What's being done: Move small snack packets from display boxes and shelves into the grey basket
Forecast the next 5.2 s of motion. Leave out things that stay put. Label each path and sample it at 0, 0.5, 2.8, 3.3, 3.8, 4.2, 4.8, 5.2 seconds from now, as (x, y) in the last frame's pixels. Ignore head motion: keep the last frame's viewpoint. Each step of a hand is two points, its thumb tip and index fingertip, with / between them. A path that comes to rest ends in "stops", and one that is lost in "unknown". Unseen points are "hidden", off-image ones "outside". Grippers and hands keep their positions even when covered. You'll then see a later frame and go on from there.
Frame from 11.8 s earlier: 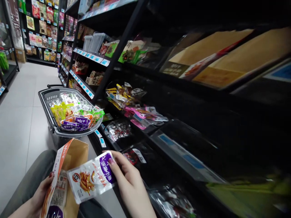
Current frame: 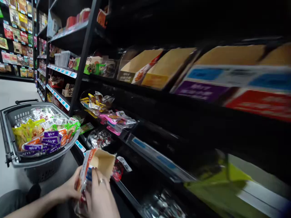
cardboard display box with blue front: (96, 176) (86, 178) hidden hidden (85, 166) (81, 180) (82, 179) (78, 191)
blue and white snack packet: (87, 185) (77, 186) (50, 123) (54, 126) (54, 131) (55, 129) stops
blue and white snack packet: hidden hidden hidden hidden (79, 178) (74, 190) (74, 194) (83, 167)
left hand: (83, 204)/(89, 166) (74, 193)/(81, 172) unknown
right hand: (94, 189)/(90, 168) (81, 193)/(82, 171) (54, 122)/(53, 122) (55, 127)/(54, 129) (56, 131)/(57, 134) (75, 132)/(74, 136) (78, 187)/(78, 172) (88, 154)/(89, 155)

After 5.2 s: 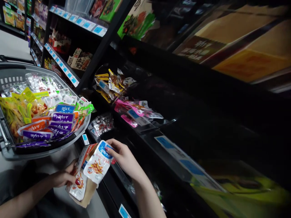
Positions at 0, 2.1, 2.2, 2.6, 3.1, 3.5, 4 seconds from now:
cardboard display box with blue front: (85, 179) (89, 172) (88, 173) (87, 170) stops
blue and white snack packet: (99, 162) (77, 112) (77, 113) hidden hidden hidden hidden
blue and white snack packet: (79, 185) (81, 179) (81, 178) (81, 177) (82, 176) (103, 159) (124, 180)
left hand: (76, 185)/(85, 160) (75, 182)/(84, 159) (75, 182)/(84, 159) (76, 180)/(83, 157) (77, 180)/(83, 157) (76, 177)/(84, 157) (77, 176)/(84, 157)
right hand: (106, 147)/(106, 148) (85, 114)/(78, 116) (83, 118)/(75, 121) (92, 153)/(89, 149) (87, 164)/(86, 156) (111, 146)/(111, 147) (110, 148)/(110, 149)

